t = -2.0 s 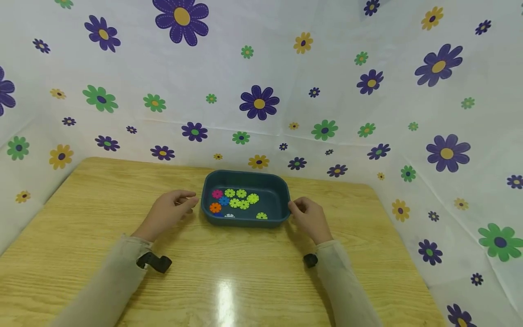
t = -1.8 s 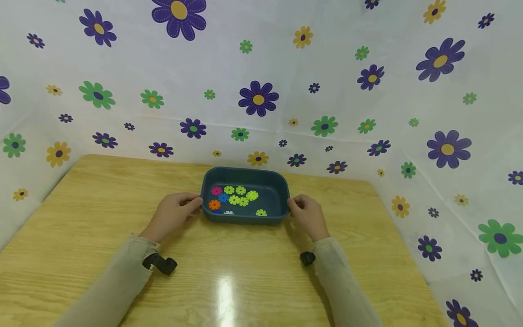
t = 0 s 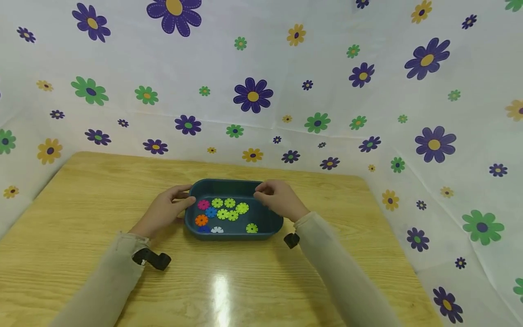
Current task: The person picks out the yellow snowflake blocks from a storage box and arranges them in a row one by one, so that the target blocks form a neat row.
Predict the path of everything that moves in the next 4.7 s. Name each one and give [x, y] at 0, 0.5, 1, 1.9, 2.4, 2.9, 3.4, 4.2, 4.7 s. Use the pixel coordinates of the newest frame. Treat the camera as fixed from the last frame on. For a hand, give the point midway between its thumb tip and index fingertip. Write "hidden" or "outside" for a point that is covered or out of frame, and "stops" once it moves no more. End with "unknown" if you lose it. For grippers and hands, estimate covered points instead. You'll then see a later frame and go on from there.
yellow snowflake block: [233, 215] [233, 215] [232, 217] [269, 197] [296, 211] [291, 214] stops
right hand: [256, 193] [233, 213] [233, 216] [272, 194] [299, 208] [296, 211] [293, 202] [243, 202] [244, 204]

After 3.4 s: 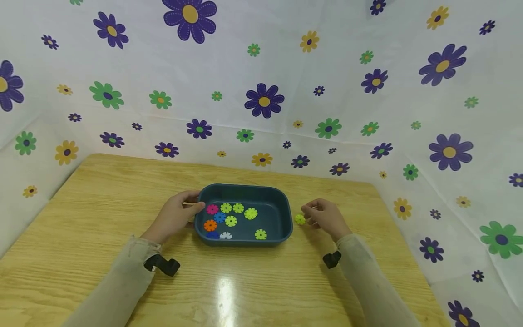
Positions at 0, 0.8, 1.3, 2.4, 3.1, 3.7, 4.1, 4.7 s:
yellow snowflake block: [251, 213] [251, 213] [250, 213] [251, 211] [247, 213] [250, 208] [259, 202] [306, 207]
right hand: [303, 207] [252, 206] [253, 208] [255, 213] [252, 209] [253, 204] [263, 199] [309, 202]

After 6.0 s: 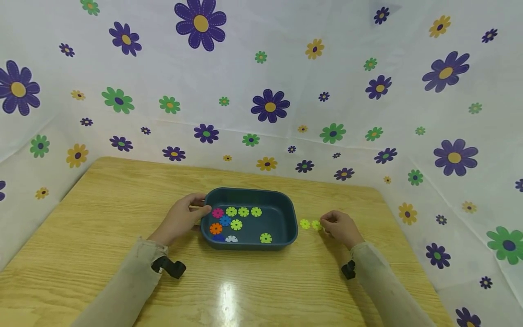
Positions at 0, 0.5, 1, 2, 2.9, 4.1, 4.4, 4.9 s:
right hand: [320, 220] [313, 212] [289, 208] [244, 216] [238, 221] [239, 225] [239, 223] [242, 219]

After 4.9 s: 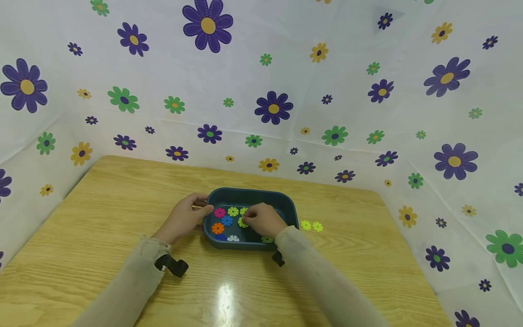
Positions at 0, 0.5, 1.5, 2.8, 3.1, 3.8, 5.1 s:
yellow snowflake block: [243, 222] [254, 218] [318, 214] [328, 227] stops
right hand: [244, 219] [257, 214] [319, 211] [330, 222] [328, 215] [290, 201] [258, 216]

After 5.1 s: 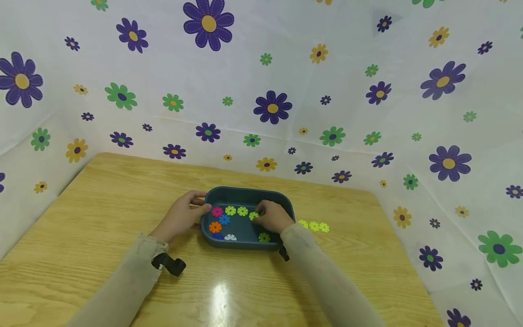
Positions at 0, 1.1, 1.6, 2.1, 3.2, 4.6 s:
yellow snowflake block: [253, 216] [248, 219] [250, 219] [272, 212] [325, 221] [333, 227]
right hand: [256, 215] [253, 218] [254, 215] [275, 208] [328, 217] [336, 225]

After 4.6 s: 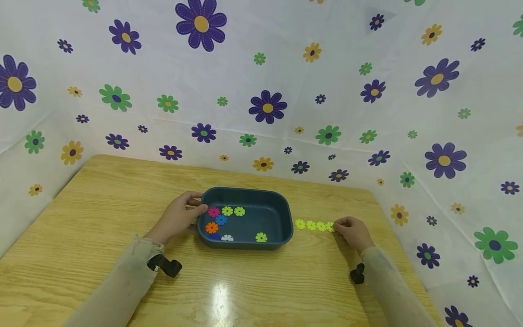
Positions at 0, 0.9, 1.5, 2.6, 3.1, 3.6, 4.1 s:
yellow snowflake block: [261, 237] [261, 237] [261, 237] [250, 234] [249, 232] [248, 231] [248, 222]
right hand: [333, 224] [303, 210] [264, 218] [254, 230] [252, 231] [251, 227] [252, 218]

